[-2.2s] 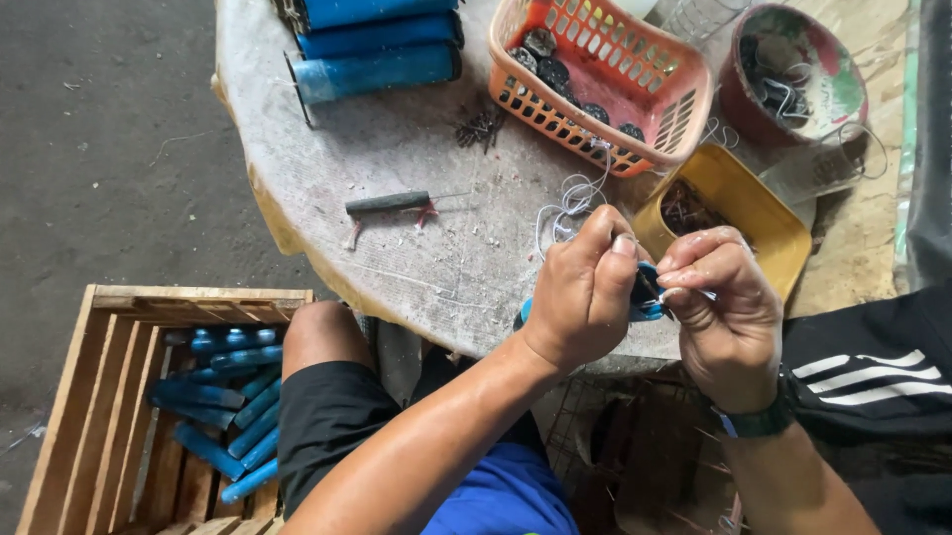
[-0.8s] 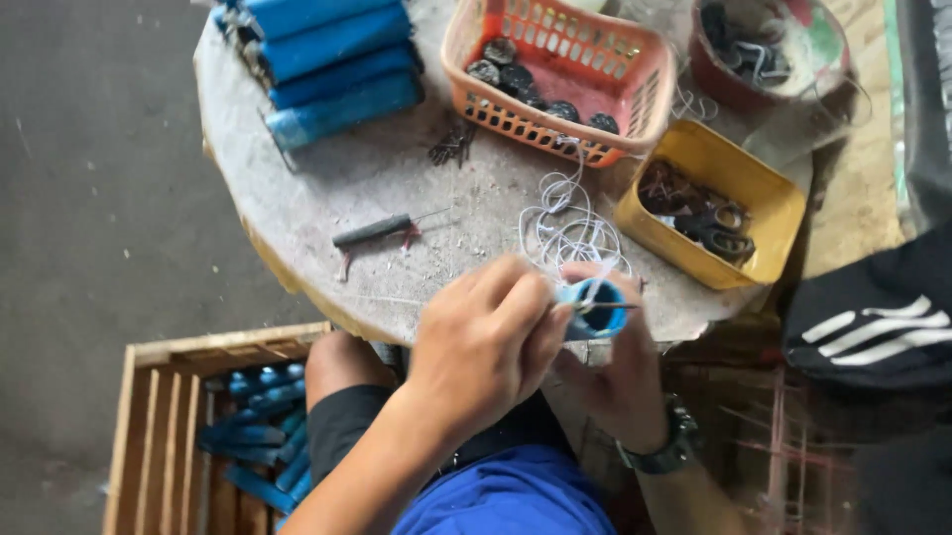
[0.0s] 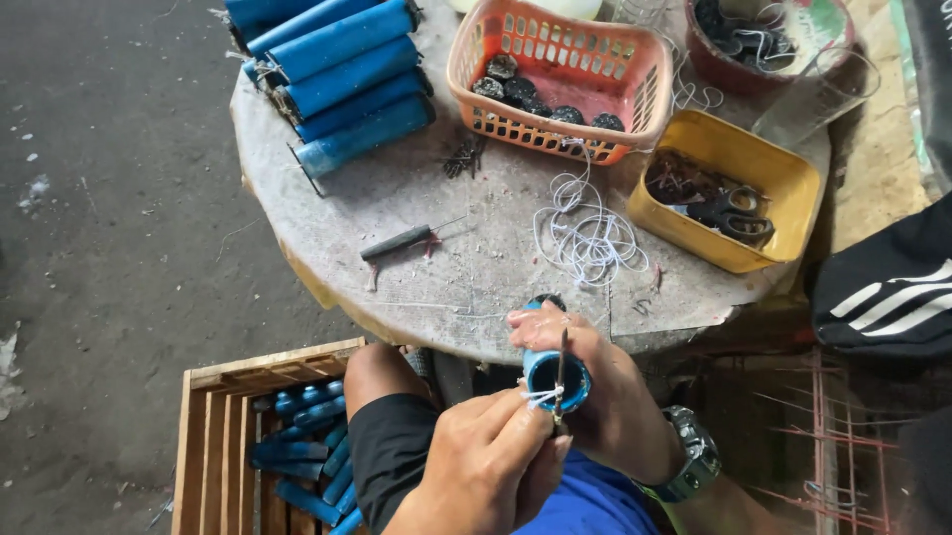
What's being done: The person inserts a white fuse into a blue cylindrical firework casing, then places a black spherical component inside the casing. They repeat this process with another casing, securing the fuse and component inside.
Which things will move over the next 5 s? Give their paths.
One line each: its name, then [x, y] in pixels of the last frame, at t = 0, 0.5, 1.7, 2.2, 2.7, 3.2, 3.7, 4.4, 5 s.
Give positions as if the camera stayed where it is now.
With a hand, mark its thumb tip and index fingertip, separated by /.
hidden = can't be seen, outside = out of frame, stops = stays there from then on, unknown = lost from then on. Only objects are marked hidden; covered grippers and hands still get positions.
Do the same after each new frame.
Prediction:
blue-green tube casing with black cap: [553, 364] [599, 322] [544, 372] [532, 409] [538, 412] [523, 419] [503, 410] [512, 420] [530, 400]
long metal nail: [561, 377] [706, 280] hidden [659, 414] [683, 427] [659, 451] hidden hidden hidden
left hand: [560, 431]/[543, 440] [514, 409]/[501, 385] [515, 409]/[498, 350] [523, 436]/[499, 386] [537, 451]/[509, 372] [471, 422]/[496, 381] [457, 416]/[471, 375] [467, 439]/[480, 391] [454, 384]/[496, 336]
right hand: [539, 394]/[534, 350] [614, 327]/[608, 286] [562, 418]/[575, 358] [512, 445]/[507, 366] [520, 456]/[528, 367] [511, 447]/[516, 377] [487, 440]/[496, 373] [487, 451]/[498, 396] [511, 438]/[502, 359]

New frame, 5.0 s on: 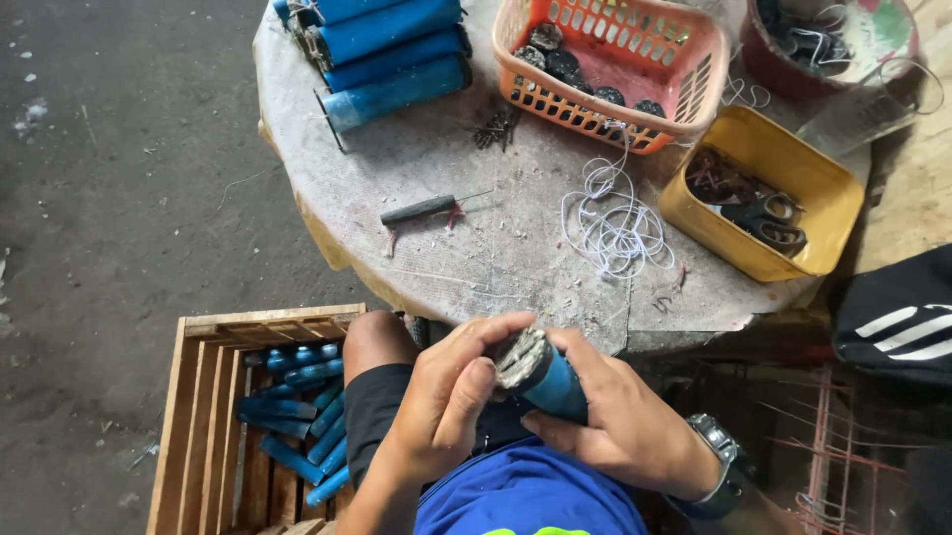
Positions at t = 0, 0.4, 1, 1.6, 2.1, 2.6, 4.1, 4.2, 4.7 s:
blue-green tube casing with black cap: [553, 386] [562, 382] [563, 375] [544, 377] [603, 407] [595, 429] [592, 416] [598, 416] [623, 448]
left hand: [484, 363]/[526, 317] [515, 389]/[537, 312] [524, 372]/[540, 312] [491, 353]/[520, 297] [487, 363]/[512, 330] [552, 445]/[559, 330] [517, 403]/[521, 332] [514, 403]/[518, 338] [583, 515]/[592, 448]
right hand: [527, 423]/[523, 342] [534, 415]/[534, 328] [533, 409]/[527, 329] [515, 406]/[514, 317] [611, 342]/[570, 350] [592, 421]/[554, 402] [586, 387]/[555, 366] [596, 380]/[567, 358] [658, 387]/[617, 347]

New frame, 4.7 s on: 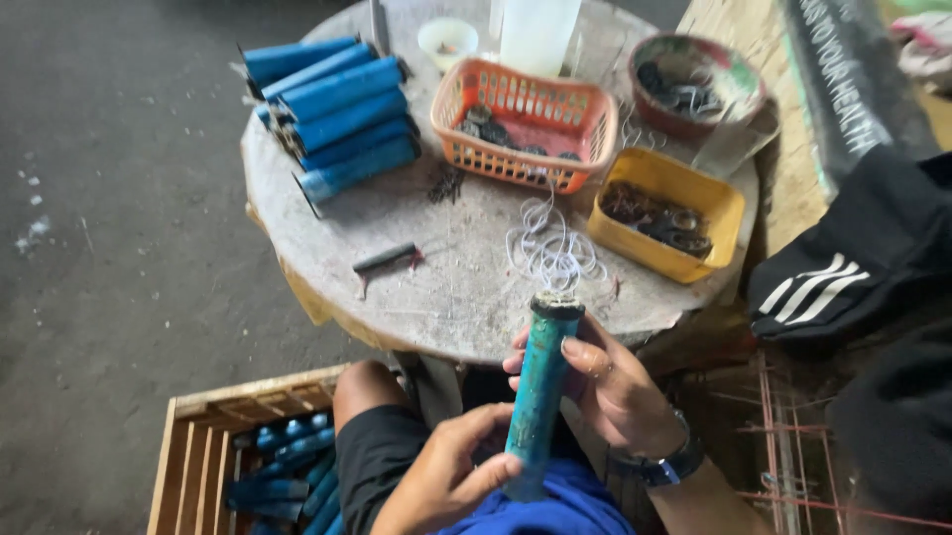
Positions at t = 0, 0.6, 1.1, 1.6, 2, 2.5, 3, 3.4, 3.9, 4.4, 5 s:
blue-green tube casing with black cap: [540, 394] [530, 404] [440, 267] [434, 252] [437, 254] [439, 276] [337, 239] [346, 138] [354, 135] stops
long metal nail: hidden hidden hidden [471, 322] [482, 320] [506, 318] hidden hidden hidden hidden hidden
left hand: [522, 461]/[531, 415] [526, 465]/[520, 445] [449, 310]/[454, 274] [461, 287]/[456, 279] [465, 293]/[456, 283] [466, 299]/[463, 286] [332, 230]/[332, 232] [335, 125]/[357, 141] [345, 174]/[351, 179] [389, 242]/[382, 238] [407, 258]/[391, 244]
right hand: [563, 345]/[535, 325] [574, 361]/[554, 326] [515, 298]/[506, 277] [507, 312]/[502, 295] [496, 310]/[489, 308] [520, 296]/[513, 295] [534, 293]/[528, 279] [532, 292]/[525, 279] [523, 297]/[517, 286] [508, 299]/[502, 293] [505, 300]/[502, 295]

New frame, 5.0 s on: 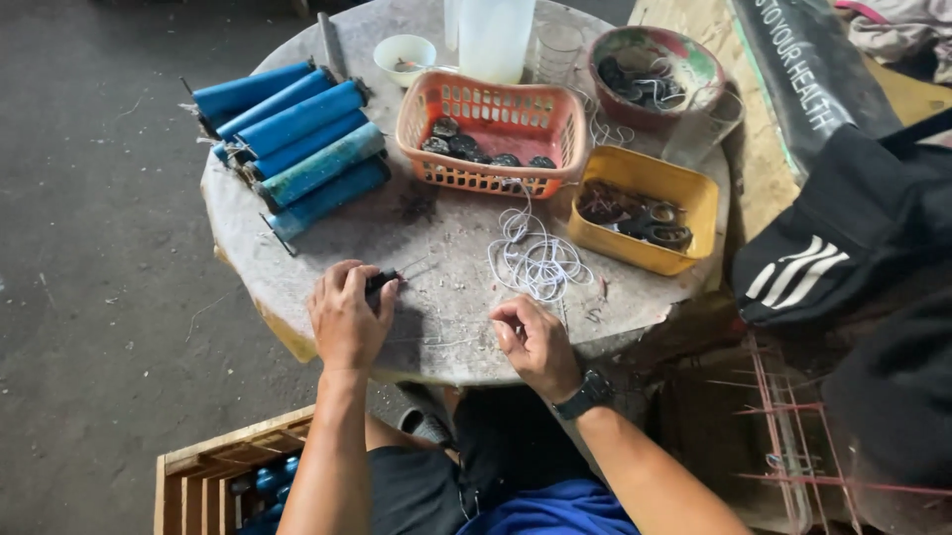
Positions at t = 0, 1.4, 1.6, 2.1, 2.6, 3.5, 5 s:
black-handled awl: [379, 281] [379, 281] [379, 281] [379, 281] [383, 282] [420, 330] [421, 329]
black round cap: hidden hidden hidden hidden [471, 219] [461, 298] [440, 299]
left hand: [391, 287]/[373, 275] [388, 281]/[373, 269] [386, 278]/[374, 269] [383, 280]/[371, 268] [385, 285]/[366, 259] [413, 336]/[418, 315] [433, 318]/[434, 322]
right hand: [498, 322]/[493, 316] [511, 129]/[504, 131] [464, 120]/[465, 113] [466, 133]/[465, 121] [488, 221]/[488, 208] [473, 309]/[479, 293] [478, 320]/[481, 305]

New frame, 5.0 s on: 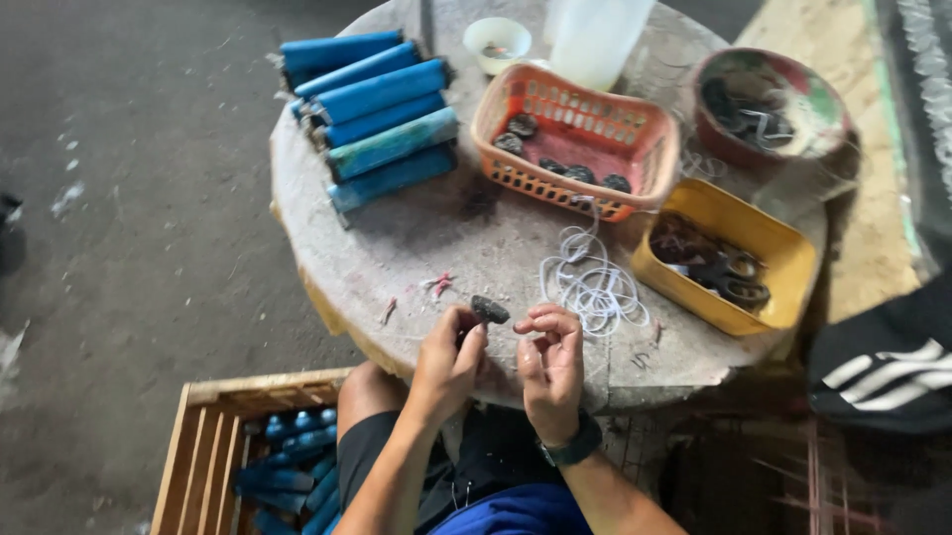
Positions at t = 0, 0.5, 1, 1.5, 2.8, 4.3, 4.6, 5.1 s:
black-handled awl: [463, 333] [466, 336] [463, 343] [471, 347] [495, 395] [470, 408] [481, 407] [505, 409]
black round cap: [489, 309] [490, 318] [489, 322] [498, 327] [541, 383] [493, 389] [500, 388] [535, 388]
white knotted fuse cord: [592, 214] [592, 214] [571, 210] [626, 221] [561, 327] [599, 346] [598, 366] [571, 406]
left hand: [479, 327]/[479, 331] [481, 336]/[485, 339] [479, 338]/[481, 338] [485, 342]/[493, 348] [527, 392]/[525, 393] [488, 400]/[495, 412] [494, 394]/[497, 413] [524, 408]/[537, 403]
right hand: [527, 344]/[534, 329] [619, 245]/[619, 237] [574, 227]/[564, 212] [647, 257]/[623, 216] [573, 329]/[562, 310] [666, 327]/[669, 313] [679, 343]/[682, 325] [540, 411]/[533, 379]

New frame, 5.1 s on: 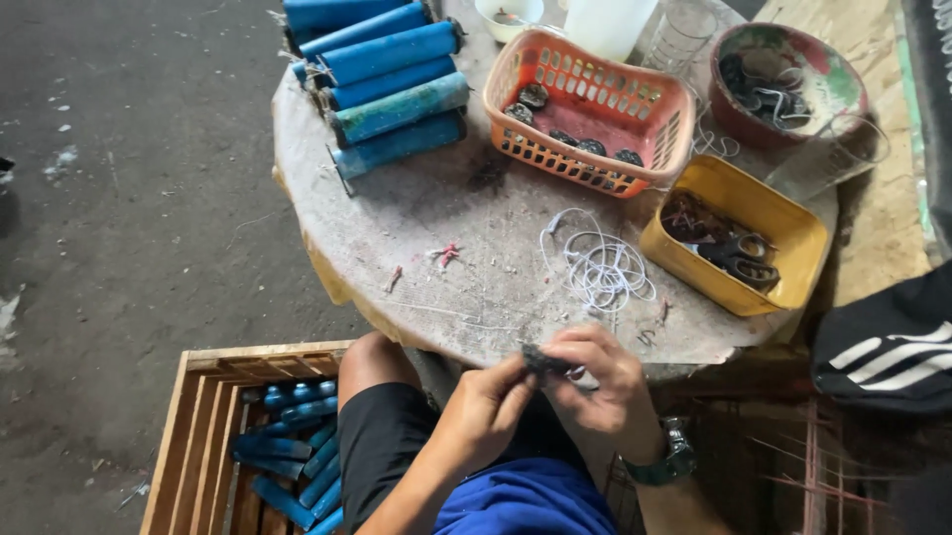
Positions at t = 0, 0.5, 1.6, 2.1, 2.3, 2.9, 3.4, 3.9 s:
black-handled awl: [515, 380] hidden [391, 203] stops
black round cap: [546, 361] [581, 327] [583, 309] [588, 301] [597, 299] [600, 303] [595, 312] [582, 324]
white knotted fuse cord: [583, 379] hidden [583, 324] [588, 314] [594, 312] [603, 317] [595, 325] [584, 328]
small metal nail: hidden hidden hidden [561, 303] [572, 308] [592, 313] [593, 330] [590, 322]
left hand: [534, 380]/[547, 377] [512, 363]/[530, 351] [498, 179]/[498, 172] [556, 300]/[557, 299] [559, 308]/[550, 309] [584, 310]/[573, 323] [585, 322]/[567, 328] [566, 326]/[562, 338]
right hand: [551, 383]/[545, 352] [586, 339]/[580, 322] [597, 319]/[596, 285] [595, 318]/[595, 279] [604, 315]/[611, 281] [604, 317]/[617, 289] [617, 317]/[614, 302] [655, 319]/[644, 302]

